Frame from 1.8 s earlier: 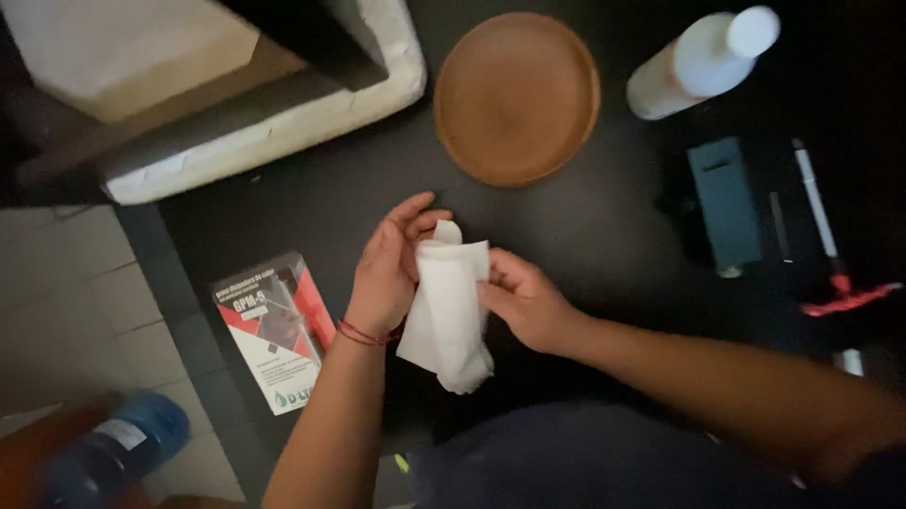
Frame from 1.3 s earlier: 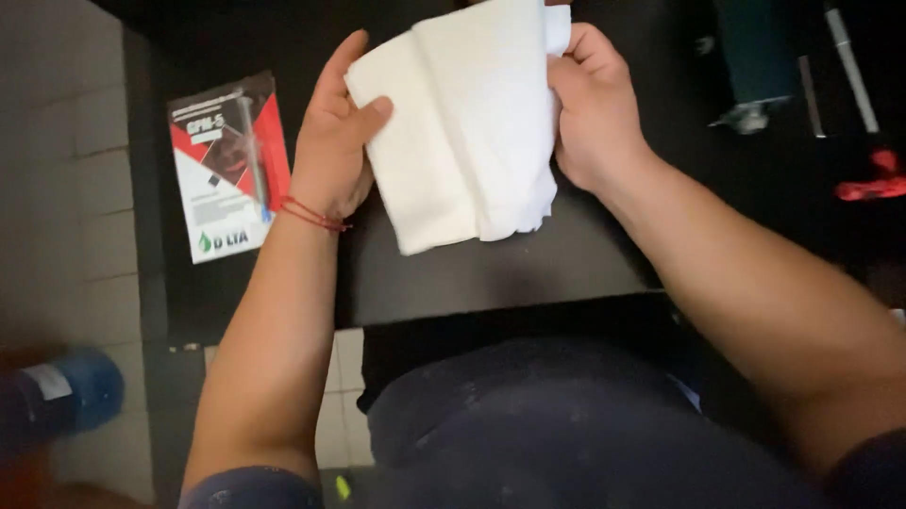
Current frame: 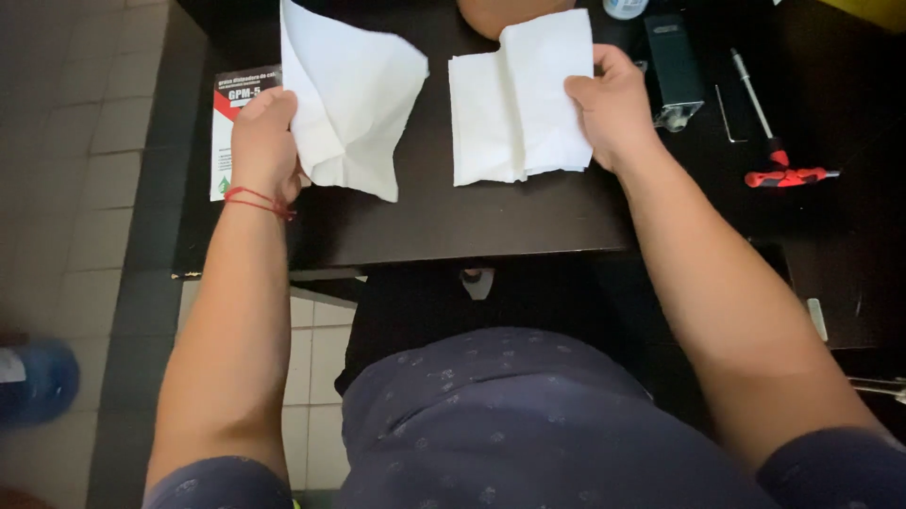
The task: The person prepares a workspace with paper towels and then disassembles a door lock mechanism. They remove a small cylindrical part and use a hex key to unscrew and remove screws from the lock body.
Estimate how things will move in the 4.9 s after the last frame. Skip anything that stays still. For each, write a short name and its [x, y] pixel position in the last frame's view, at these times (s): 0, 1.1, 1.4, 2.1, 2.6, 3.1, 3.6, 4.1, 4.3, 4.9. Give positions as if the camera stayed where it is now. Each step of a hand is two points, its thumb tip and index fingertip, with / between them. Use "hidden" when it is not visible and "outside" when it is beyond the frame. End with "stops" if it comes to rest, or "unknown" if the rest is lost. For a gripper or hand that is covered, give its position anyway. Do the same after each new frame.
white paper towel: [351, 102] [320, 1] [319, 17] outside outside [404, 65] stops
white paper towel: [521, 102] [529, 89] [529, 89] [539, 79] [543, 106] [469, 100] [435, 62] [441, 6] [449, 4] [442, 32]
red and white thermal paste package: [234, 124] [260, 98] [259, 89] stops
left hand: [290, 103]/[299, 102] [292, 126]/[276, 94] [290, 115]/[271, 77] [422, 117]/[432, 110] [473, 141]/[487, 126] [382, 96]/[387, 68] [397, 95]/[404, 101] [407, 52]/[397, 33] [424, 45]/[417, 37] [410, 44]/[415, 50]
right hand: [572, 85]/[569, 60] [399, 164]/[379, 118] [389, 177]/[387, 153] [459, 110]/[482, 121] [530, 65]/[531, 83] [421, 104]/[435, 120] [404, 90]/[417, 104] [427, 49]/[446, 57] [421, 58]/[429, 68] [450, 53]/[457, 52]

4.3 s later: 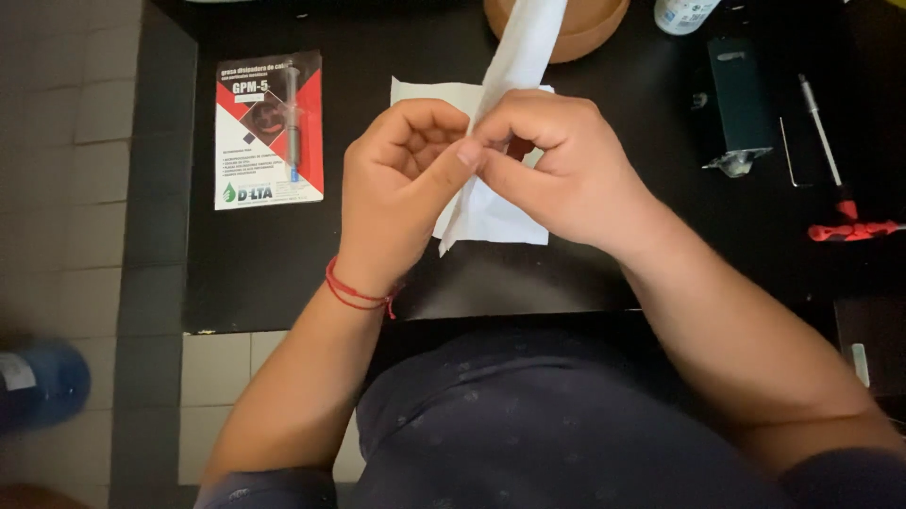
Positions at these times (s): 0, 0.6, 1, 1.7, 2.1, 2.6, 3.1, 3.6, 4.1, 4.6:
white paper towel: [488, 212] [488, 212] [488, 212] [488, 212] [488, 212] [488, 212] [488, 212] [488, 212] [484, 243] [550, 195]
white paper towel: hidden hidden [375, 135] [237, 110] [412, 80] [456, 132] [471, 127] [444, 138] [438, 141] [464, 106]
white paper towel: [503, 85] [495, 122] [578, 109] [701, 129] [657, 159] [656, 167] [657, 166] [648, 162] [638, 185] [694, 207]
left hand: [477, 146]/[466, 130] [461, 144]/[463, 144] [270, 105]/[282, 105] outside [359, 11]/[373, 16] [396, 89]/[404, 97] [393, 99]/[398, 104] [373, 146]/[362, 69] [486, 221]/[487, 155] [532, 177]/[511, 114]
right hand: [469, 151]/[479, 163] [507, 155]/[519, 159] [671, 84]/[688, 90] [799, 116]/[806, 78] [744, 161]/[742, 144] [728, 170]/[732, 155] [735, 173]/[737, 154] [738, 159]/[726, 133] [728, 189]/[718, 153] [771, 241]/[746, 183]

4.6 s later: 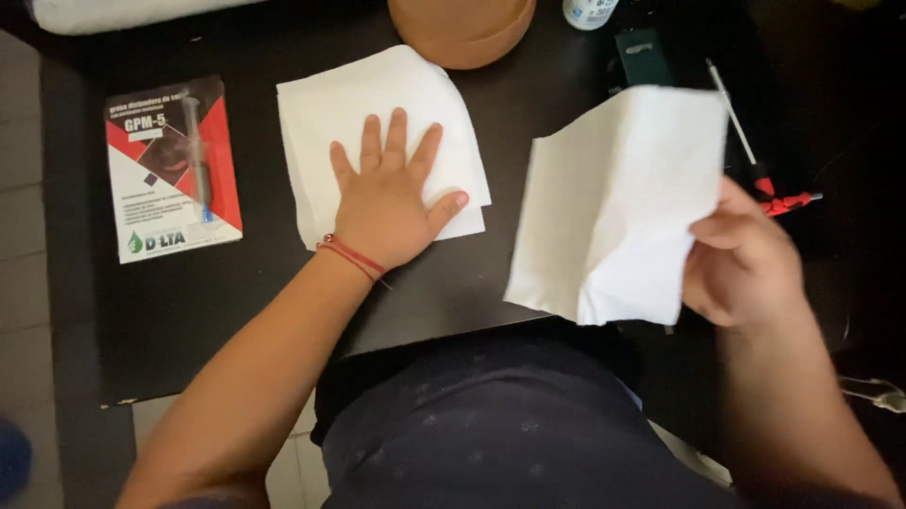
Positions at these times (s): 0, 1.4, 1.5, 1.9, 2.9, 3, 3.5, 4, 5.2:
white paper towel: [469, 222] hidden hidden [340, 85] hidden hidden hidden hidden hidden
white paper towel: [382, 127] [402, 76] [403, 76] [298, 143] [305, 105] [306, 102] [316, 53] stops
white paper towel: [623, 205] [464, 168] [466, 169] [470, 172] [477, 130] [481, 133] [448, 215] [438, 238] [422, 234]
round terracotta dish: [462, 24] [462, 24] [462, 24] outside outside outside [429, 27] [447, 32] [474, 11]
dark teal box-shaped lock body: [643, 59] [643, 59] [643, 59] [643, 59] [643, 59] [643, 59] [643, 59] [643, 59] [621, 109]
left hand: [463, 192]/[434, 129] [404, 182]/[398, 149] [419, 185]/[426, 140] [447, 177]/[437, 144] [402, 131]/[439, 130] [398, 135]/[440, 138] [364, 225]/[395, 234] [343, 259]/[384, 258] [307, 262]/[309, 208]
right hand: [695, 236]/[664, 180] [532, 123]/[547, 53] [513, 101]/[508, 35] [456, 58]/[472, 61] [459, 38]/[477, 37] [462, 45]/[480, 46] [461, 57]/[483, 68] [482, 49]/[497, 51] [618, 129]/[634, 88]

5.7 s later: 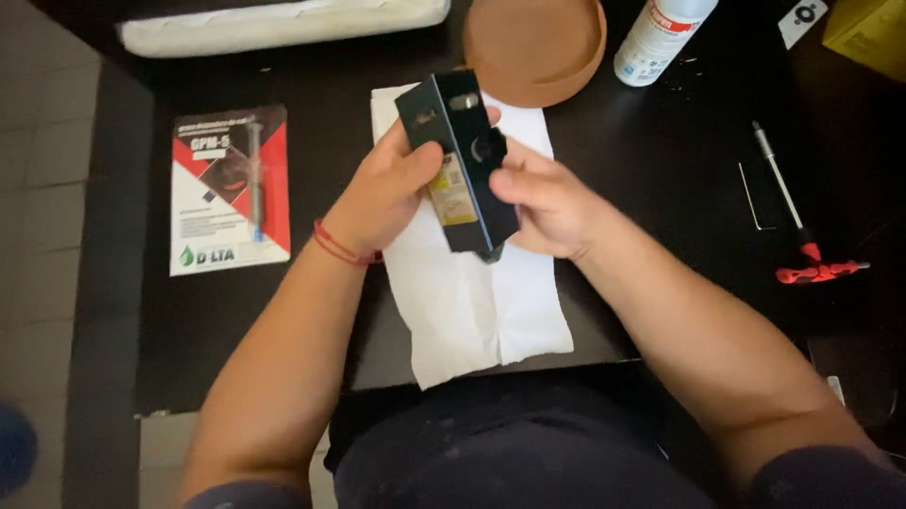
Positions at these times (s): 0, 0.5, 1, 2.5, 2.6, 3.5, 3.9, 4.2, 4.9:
white paper towel: [388, 110] [388, 110] [388, 110] [388, 110] [388, 110] [407, 148] [432, 126] [350, 86] [287, 101]
round terracotta dish: [535, 42] [535, 42] [535, 42] [535, 42] [535, 42] [512, 43] [536, 14] [530, 30] [517, 51]
dark teal box-shaped lock body: [459, 163] [446, 141] [463, 151] [483, 304] stops
left hand: [441, 147]/[473, 105] [439, 163]/[436, 117] [458, 168]/[456, 127] [330, 176]/[366, 153] [323, 172]/[350, 158] [386, 157]/[365, 193] [396, 139]/[385, 155] [310, 82]/[306, 92] [190, 77]/[240, 27]
right hand: [496, 184]/[454, 153] [496, 159]/[489, 155] [498, 177]/[506, 145] [522, 335]/[493, 255] [519, 339]/[489, 260] [510, 101]/[519, 54] [529, 53]/[545, 58] [535, 50]/[556, 53] [502, 108]/[530, 108]

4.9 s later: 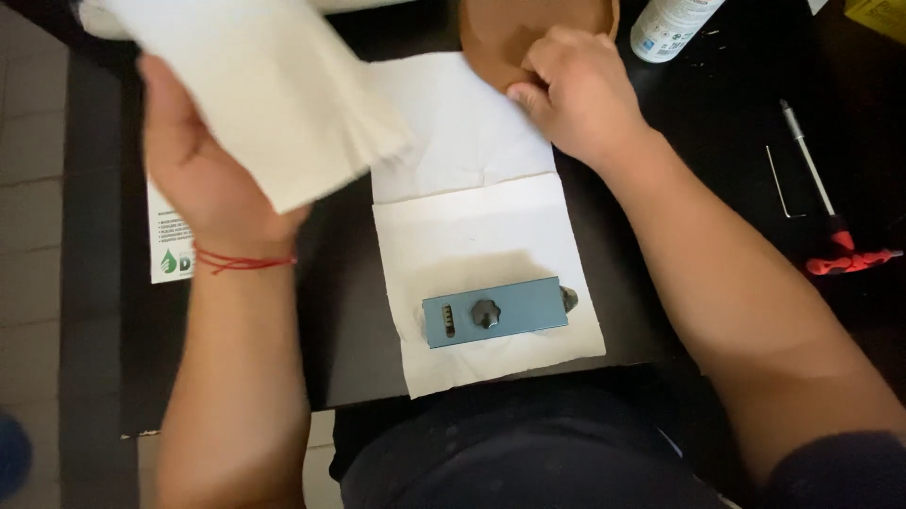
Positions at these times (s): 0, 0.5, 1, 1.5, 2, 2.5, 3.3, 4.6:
white paper towel: [276, 92] [390, 122] [464, 69] [453, 60] [483, 61] [468, 136] [490, 158] [509, 153]
round terracotta dish: [531, 25] [549, 14] stops
left hand: [153, 64]/outside [281, 79]/[357, 39] [326, 76]/[321, 94] [324, 83]/[295, 34] [374, 115]/[382, 86] [344, 87]/[340, 91] [412, 136]/[411, 177] [478, 161]/[462, 163]
right hand: [513, 91]/[545, 91] [490, 117]/[433, 74] [607, 44]/[607, 39] [536, 113]/[548, 49] [575, 70]/[578, 39] [571, 86]/[589, 105] [555, 74]/[557, 82] [573, 184]/[531, 102]

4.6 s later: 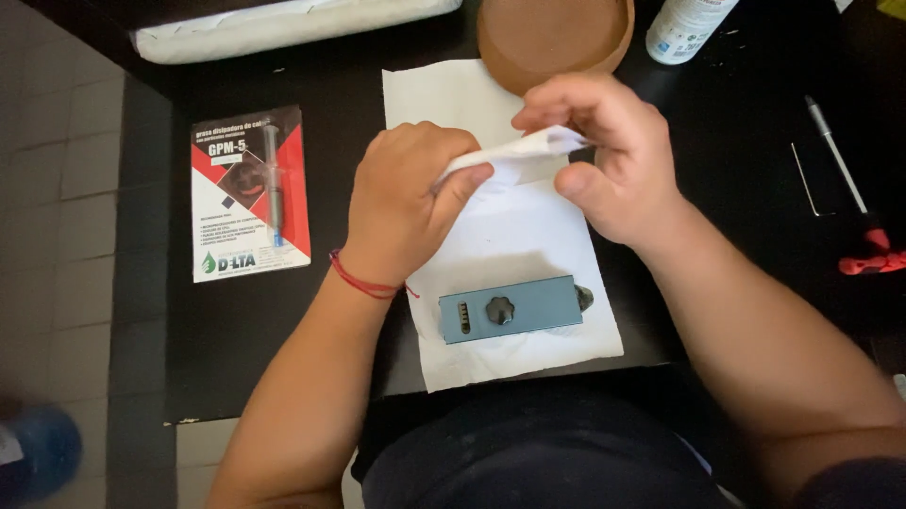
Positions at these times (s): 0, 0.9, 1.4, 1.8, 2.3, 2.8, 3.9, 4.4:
white paper towel: [512, 156] [539, 144] [531, 126] [499, 142] [514, 195] [514, 166] [549, 144] [549, 144]
dark teal box-shaped lock body: [510, 308] [510, 308] [510, 308] [510, 308] [510, 308] [510, 308] [512, 313] [462, 154]
left hand: [485, 164]/[472, 168] [484, 154]/[478, 155] [415, 120]/[437, 131] [404, 121]/[427, 88] [492, 181]/[469, 186] [449, 153]/[426, 164] [452, 168]/[455, 166] [400, 176]/[447, 120]
right hand: [570, 182]/[534, 108] [586, 123]/[570, 125] [642, 25]/[631, 53] [588, 84]/[583, 109] [550, 168]/[524, 168] [605, 76]/[593, 73] [534, 338]/[526, 299] [482, 212]/[491, 162]

